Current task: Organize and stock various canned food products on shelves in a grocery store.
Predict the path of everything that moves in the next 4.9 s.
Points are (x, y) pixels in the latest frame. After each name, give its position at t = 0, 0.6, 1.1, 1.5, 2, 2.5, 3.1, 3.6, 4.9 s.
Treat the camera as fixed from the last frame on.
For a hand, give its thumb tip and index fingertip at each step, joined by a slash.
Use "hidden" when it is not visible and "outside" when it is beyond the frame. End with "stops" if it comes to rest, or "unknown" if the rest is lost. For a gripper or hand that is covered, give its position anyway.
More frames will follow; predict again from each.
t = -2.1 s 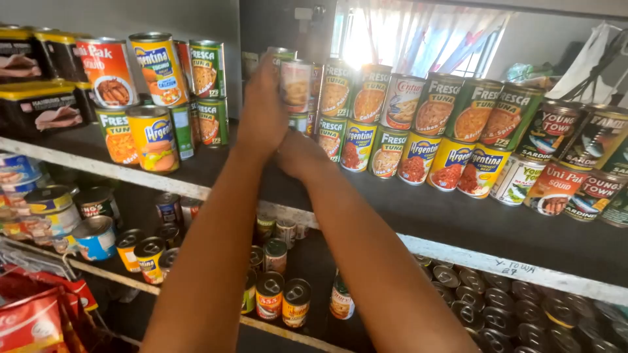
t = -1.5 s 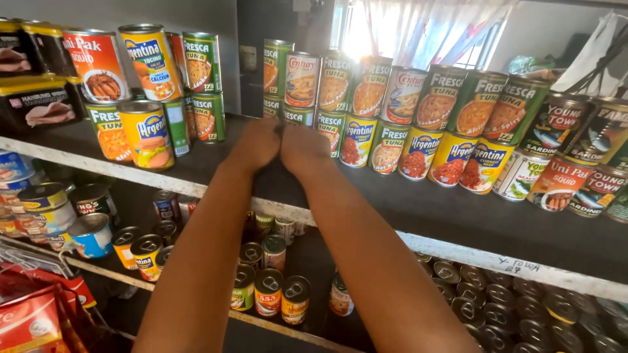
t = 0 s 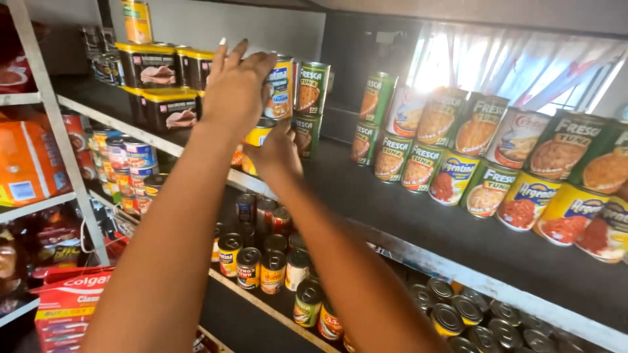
yellow Argentina meat loaf can: (257, 145) (359, 171) (463, 206) (491, 201) stops
yellow and blue Argentina tocino can: (279, 87) (289, 83) (286, 81) (284, 82) (313, 88) (439, 126) (345, 162) (356, 183) (362, 181)
green Fresca tuna can: (289, 142) (289, 142) (288, 150) (286, 149) (342, 172) (422, 203) (400, 196) (397, 192) (378, 124)
left hand: (265, 90)/(271, 56) (278, 83)/(277, 55) (291, 108)/(279, 48) (290, 115)/(278, 47) (299, 123)/(321, 60) (421, 167)/(439, 78) (360, 179)/(328, 128) (373, 202)/(344, 170) (376, 209)/(341, 175)
right hand: (239, 148)/(285, 121) (350, 170)/(371, 160) (468, 209)/(461, 186) (492, 151)/(497, 147) (511, 130)/(528, 128) (453, 194)/(449, 188) (395, 199)/(418, 143) (398, 204)/(413, 158) (368, 139)/(381, 99)

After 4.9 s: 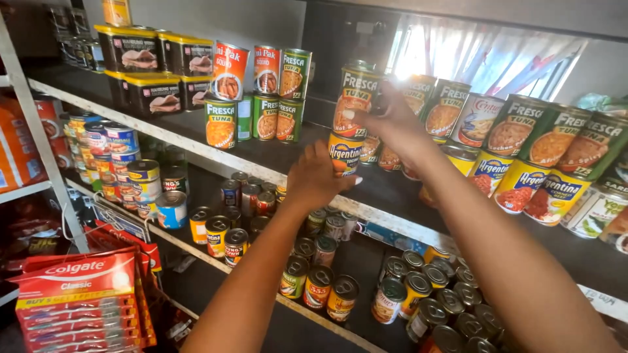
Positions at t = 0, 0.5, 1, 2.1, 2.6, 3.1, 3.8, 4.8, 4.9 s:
yellow and blue Argentina tocino can: (344, 157) (338, 142) (326, 124) (324, 120) (328, 114) stops
green Fresca tuna can: (356, 102) (346, 93) (330, 81) (329, 78) (333, 73) stops
green Fresca tuna can: (289, 121) (289, 121) (289, 121) (289, 121) (289, 121) (303, 112) (302, 108) stops
left hand: (357, 182)/(325, 152) (346, 167)/(319, 134) (332, 137)/(320, 127) (335, 131)/(319, 131) (328, 120)/(320, 113) (309, 103)/(281, 74) (309, 100)/(282, 82) (308, 111)/(286, 94) (303, 110)/(288, 93)
right hand: (348, 115)/(359, 81) (350, 136)/(359, 116) (356, 166)/(349, 139) (349, 171)/(349, 156) (349, 174)/(350, 154) (356, 172)/(351, 159) (333, 136)/(322, 130) (334, 140)/(319, 121) (333, 140)/(321, 121)

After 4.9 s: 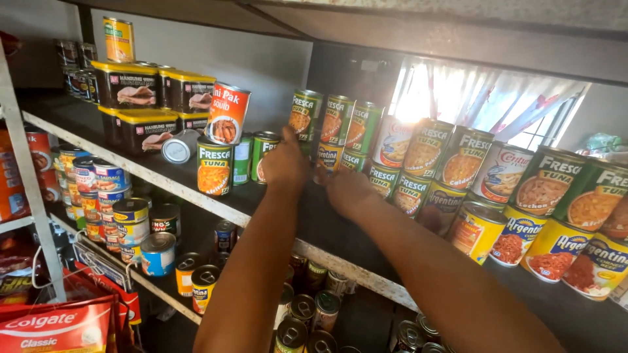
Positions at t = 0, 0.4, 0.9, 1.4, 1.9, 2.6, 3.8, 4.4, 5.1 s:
red Uni Pak squid can: (227, 115) (227, 115) (227, 115) (227, 115) (227, 115) (223, 114) (302, 189) (310, 194) (325, 184)
green Fresca tuna can: (215, 169) (215, 169) (215, 169) (215, 169) (218, 171) (222, 173) (332, 132) (316, 138) (340, 132)
left hand: (303, 155)/(286, 137) (312, 154)/(286, 143) (315, 157)/(296, 151) (309, 167)/(301, 159) (255, 128)/(187, 94) (237, 141)/(215, 124) (306, 202)/(302, 175) (312, 213)/(311, 193) (313, 199)/(300, 185)
right hand: (336, 188)/(322, 166) (336, 187)/(322, 164) (336, 190)/(335, 188) (336, 189)/(323, 171) (336, 192)/(319, 164) (329, 188)/(317, 170) (332, 109)/(348, 93) (303, 138)/(327, 100) (330, 137)/(359, 103)

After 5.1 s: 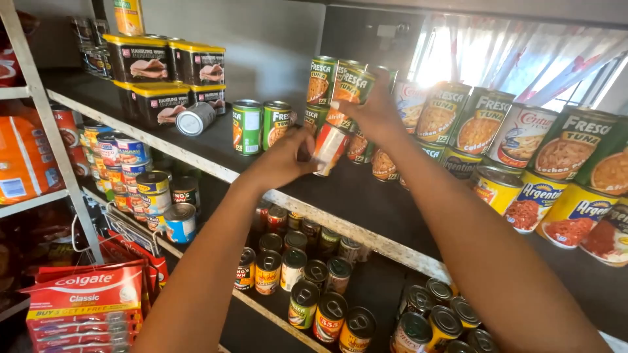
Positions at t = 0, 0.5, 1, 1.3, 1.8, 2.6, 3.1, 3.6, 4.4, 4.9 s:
red Uni Pak squid can: (330, 149) (349, 154) (362, 151) stops
green Fresca tuna can: (349, 99) (355, 105) (368, 104) (365, 103) (377, 95) (370, 102) stops
green Fresca tuna can: (247, 127) (247, 127) (247, 127) (247, 127) (266, 124) (283, 148) (286, 150) (338, 92) (329, 97) (344, 89)
green Fresca tuna can: (277, 125) (277, 125) (277, 125) (277, 125) (287, 128) (306, 148) (324, 155) (323, 161) (322, 156) (335, 138)
left hand: (321, 168)/(308, 154) (345, 164)/(335, 157) (354, 168)/(352, 160) (334, 141)/(329, 134) (289, 117)/(283, 100) (304, 123)/(299, 116) (302, 146)/(274, 102) (353, 85)/(328, 51) (326, 145)/(301, 134) (329, 142)/(319, 122)
right hand: (339, 104)/(370, 67) (355, 103)/(376, 59) (392, 92)/(379, 71) (382, 95)/(377, 68) (341, 114)/(330, 92) (306, 150)/(321, 90) (322, 162)/(324, 128) (322, 165)/(329, 120) (333, 167)/(342, 173) (332, 177)/(343, 164)

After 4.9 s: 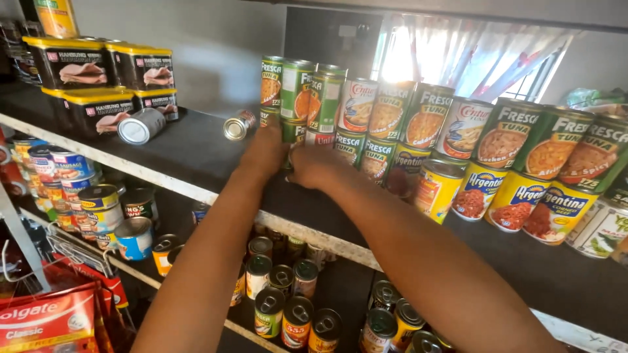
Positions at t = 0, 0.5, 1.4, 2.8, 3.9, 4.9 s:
red Uni Pak squid can: (238, 126) (238, 126) (238, 126) (240, 129) (272, 133) (210, 110)
white-backed Uni Pak can: (141, 126) (141, 126) (141, 126) (134, 121) (218, 151) (231, 170)
green Fresca tuna can: (293, 140) (291, 140) (285, 139) (247, 133) stops
left hand: (287, 145)/(275, 125) (277, 141)/(271, 127) (269, 166)/(232, 124) (143, 137)/(151, 132) (219, 173)/(234, 147) (227, 191)/(238, 154)
right hand: (289, 181)/(300, 167) (293, 183)/(305, 170) (272, 172)/(276, 164) (223, 141)/(232, 135) (252, 155)/(274, 129) (193, 135)/(216, 100)

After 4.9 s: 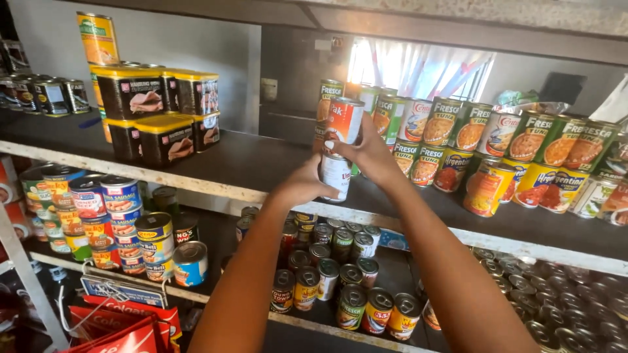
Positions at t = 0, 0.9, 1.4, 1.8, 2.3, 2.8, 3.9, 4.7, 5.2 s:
yellow Argentina meat loaf can: (487, 187) (487, 187) (487, 187) (487, 187) (483, 184) (387, 122) (344, 116) (321, 115) (326, 119)
red Uni Pak squid can: (342, 124) (353, 175) stops
white-backed Uni Pak can: (335, 176) (349, 122) (366, 125) (352, 124) (316, 165) stops
left hand: (338, 195)/(333, 162) (351, 137)/(342, 107) (365, 148)/(349, 116) (353, 141)/(337, 116) (318, 183)/(297, 153) stops
right hand: (330, 147)/(340, 115) (346, 190)/(364, 162) (339, 192)/(364, 160) (342, 186)/(359, 162) (483, 162)/(497, 159) (380, 115)/(405, 96) (352, 120)/(359, 103) (315, 114)/(324, 86) (322, 127)/(336, 91)

